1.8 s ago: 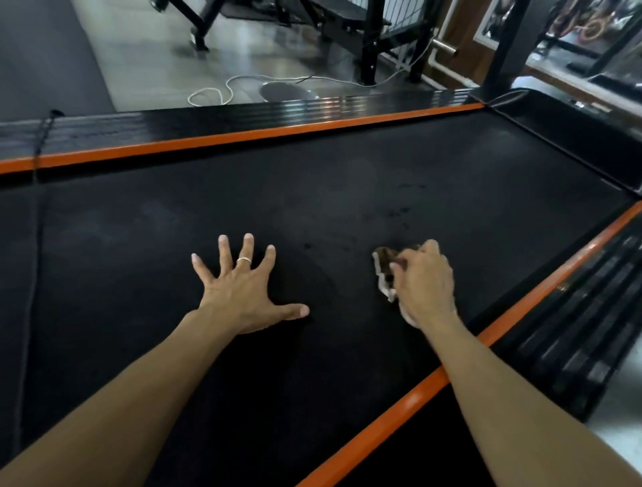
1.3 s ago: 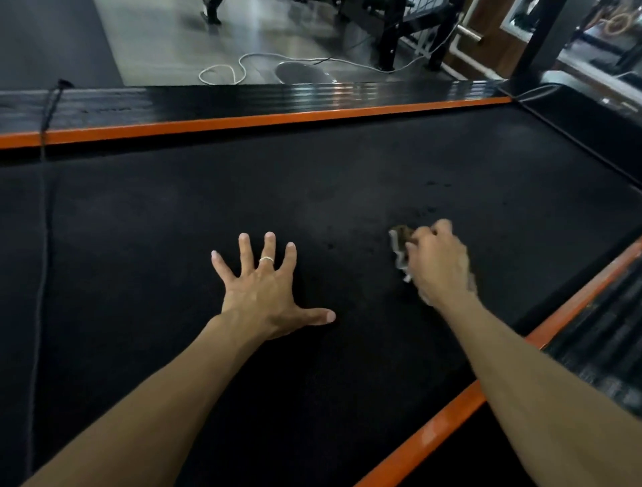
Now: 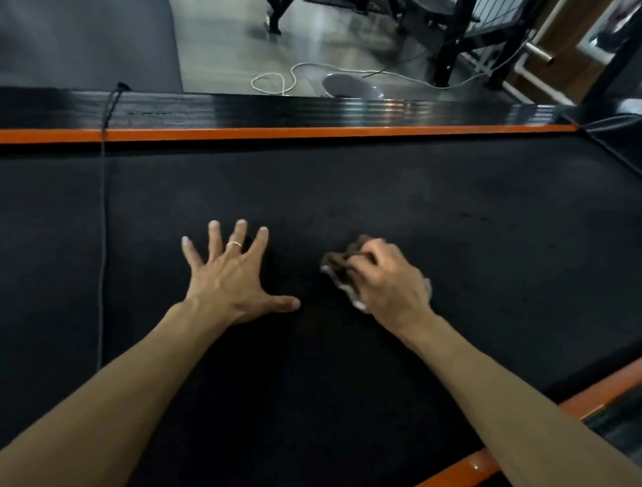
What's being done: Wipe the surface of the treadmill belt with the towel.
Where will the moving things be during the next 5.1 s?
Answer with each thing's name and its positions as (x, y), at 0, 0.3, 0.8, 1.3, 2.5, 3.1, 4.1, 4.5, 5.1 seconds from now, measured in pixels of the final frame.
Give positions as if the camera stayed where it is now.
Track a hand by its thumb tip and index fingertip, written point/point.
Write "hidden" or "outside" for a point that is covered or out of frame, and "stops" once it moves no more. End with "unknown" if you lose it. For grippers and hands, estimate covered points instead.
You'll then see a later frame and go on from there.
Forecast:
brown towel with white trim: (353, 273) (336, 224) (289, 214) (331, 241) (525, 287) (549, 311) (566, 309) (490, 293) (482, 271)
left hand: (301, 298)/(262, 222) (297, 300)/(255, 226) (295, 301)/(251, 227) (294, 300)/(252, 224) (428, 355)/(390, 270) (442, 365)/(404, 273) (498, 363)/(446, 274) (494, 363)/(445, 275) (467, 318)/(412, 245)
right hand: (347, 271)/(359, 272) (334, 215)/(343, 214) (289, 204)/(296, 205) (333, 238)/(340, 240) (528, 288)/(535, 277) (556, 320)/(540, 303) (571, 333)/(554, 314) (491, 313)/(477, 295) (489, 298)/(477, 273)

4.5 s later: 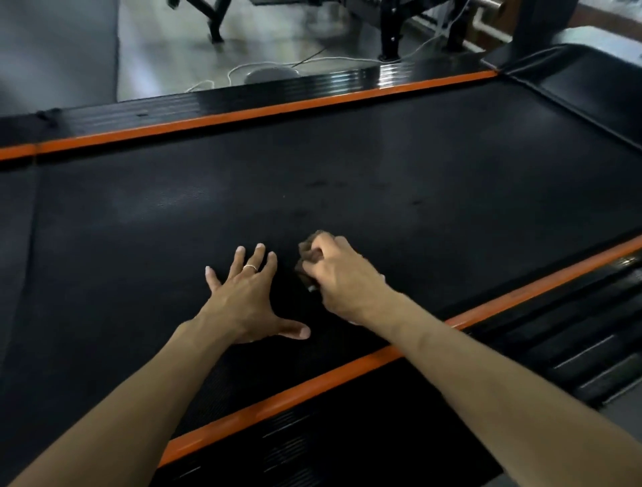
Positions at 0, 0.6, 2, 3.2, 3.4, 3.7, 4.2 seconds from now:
brown towel with white trim: (316, 261) (315, 240) (272, 185) (347, 223) (331, 209) (419, 225) (444, 216)
left hand: (307, 334)/(273, 249) (283, 290)/(238, 223) (270, 285)/(218, 224) (270, 283)/(218, 224) (272, 281)/(223, 220) (311, 273)/(276, 213) (358, 260)/(326, 202)
right hand: (315, 282)/(305, 265) (324, 267)/(312, 243) (273, 207)/(266, 193) (362, 232)/(334, 236) (332, 238)/(317, 226) (429, 241)/(401, 232) (443, 226)/(427, 212)

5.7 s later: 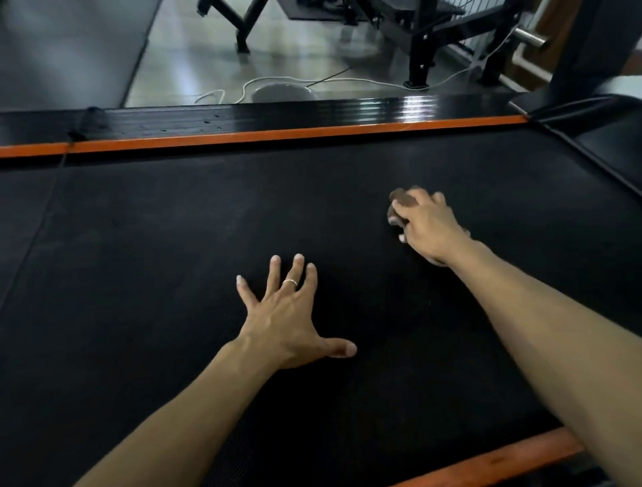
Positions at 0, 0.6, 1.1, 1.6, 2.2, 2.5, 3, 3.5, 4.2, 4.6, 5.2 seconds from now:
brown towel with white trim: (403, 211) (388, 225) (405, 301) (391, 389) (395, 406) (436, 370) outside outside outside outside outside
left hand: (352, 347)/(311, 259) (351, 346)/(311, 259) (353, 341)/(314, 256) (345, 388)/(336, 304) (333, 423)/(323, 336) (291, 448)/(301, 361) (280, 483)/(300, 394) (202, 475)/(239, 398) outside/(233, 434) outside/(347, 419) outside/(476, 408)
right hand: (406, 225)/(393, 204) (388, 250)/(371, 230) (421, 340)/(384, 303) (398, 433)/(357, 387) (414, 434)/(373, 412) (463, 388)/(420, 358) outside outside outside outside/(502, 482) outside

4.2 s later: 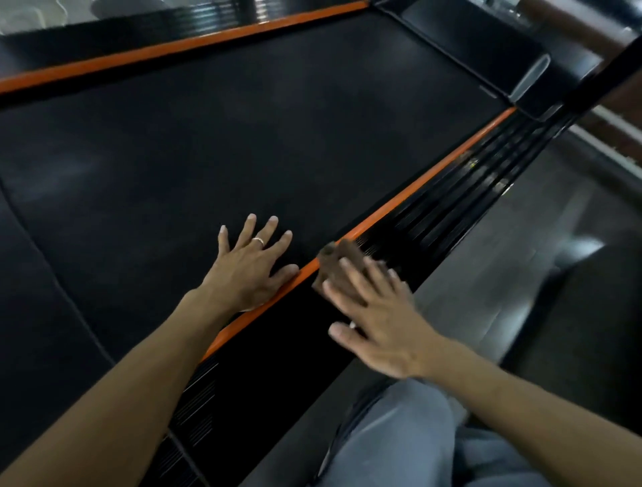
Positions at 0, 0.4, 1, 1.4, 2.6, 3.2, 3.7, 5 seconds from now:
brown towel with white trim: (343, 269) (430, 191) (444, 184) (491, 135) (484, 112) (415, 121) (426, 135) (407, 98)
left hand: (294, 262)/(290, 227) (350, 228)/(343, 200) (408, 199)/(396, 174) (451, 165)/(435, 145) (476, 134)/(461, 122) (385, 141)/(367, 120) (376, 151)/(357, 129) (357, 125)/(334, 106)
right hand: (337, 322)/(325, 275) (417, 215)/(414, 193) (448, 211)/(427, 192) (489, 151)/(475, 142) (485, 123)/(473, 114) (414, 130)/(405, 114) (432, 141)/(417, 134) (403, 96)/(404, 98)

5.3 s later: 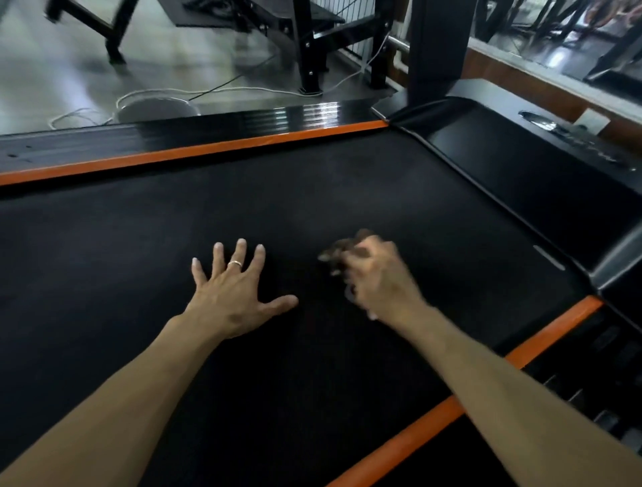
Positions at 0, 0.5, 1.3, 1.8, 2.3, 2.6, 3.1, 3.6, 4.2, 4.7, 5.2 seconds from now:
brown towel with white trim: (348, 257) (334, 229) (321, 194) (321, 227) (339, 248) (428, 237) (408, 224) (449, 242) (476, 264) (488, 301) (472, 284)
left hand: (293, 295)/(261, 241) (299, 300)/(264, 242) (299, 298)/(263, 240) (297, 297)/(262, 239) (346, 295)/(306, 237) (361, 306)/(301, 246) (358, 307)/(296, 248) (359, 303)/(301, 249) (389, 330)/(343, 260) (390, 333)/(350, 260) (406, 337)/(369, 256)
right hand: (346, 277)/(343, 267) (334, 245)/(331, 239) (319, 204)/(319, 203) (326, 238)/(324, 234) (340, 258)/(334, 247) (430, 247)/(420, 238) (412, 230)/(404, 229) (454, 256)/(443, 247) (494, 271)/(462, 270) (515, 303)/(484, 309) (501, 294)/(472, 298)

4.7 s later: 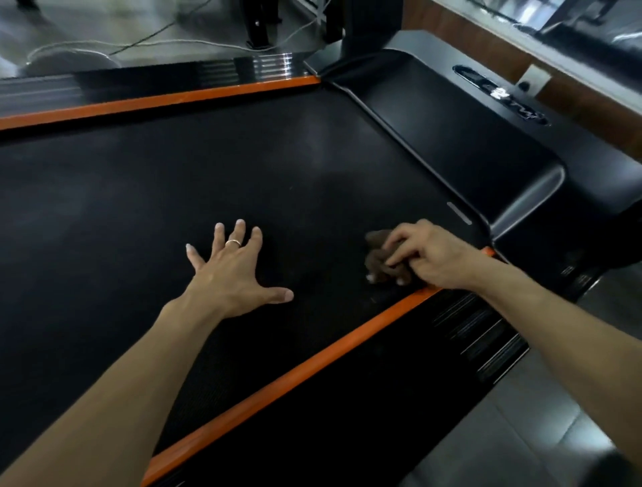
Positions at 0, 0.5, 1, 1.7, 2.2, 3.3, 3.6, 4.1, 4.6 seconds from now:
brown towel with white trim: (386, 257) (373, 241) (394, 235) (380, 217) (339, 190) (337, 160) (331, 149) (301, 130) (374, 136)
left hand: (291, 292)/(257, 223) (308, 295)/(277, 218) (333, 283)/(301, 214) (360, 262)/(320, 204) (313, 241)/(250, 191) (308, 240)/(247, 192) (321, 222)/(278, 174) (320, 224)/(277, 175) (348, 194)/(316, 154)
right hand: (410, 258)/(382, 264) (398, 249)/(372, 255) (404, 231)/(395, 244) (386, 240)/(374, 230) (346, 206)/(335, 207) (345, 181)/(333, 177) (329, 167)/(319, 159) (308, 143)/(302, 144) (378, 147)/(373, 146)

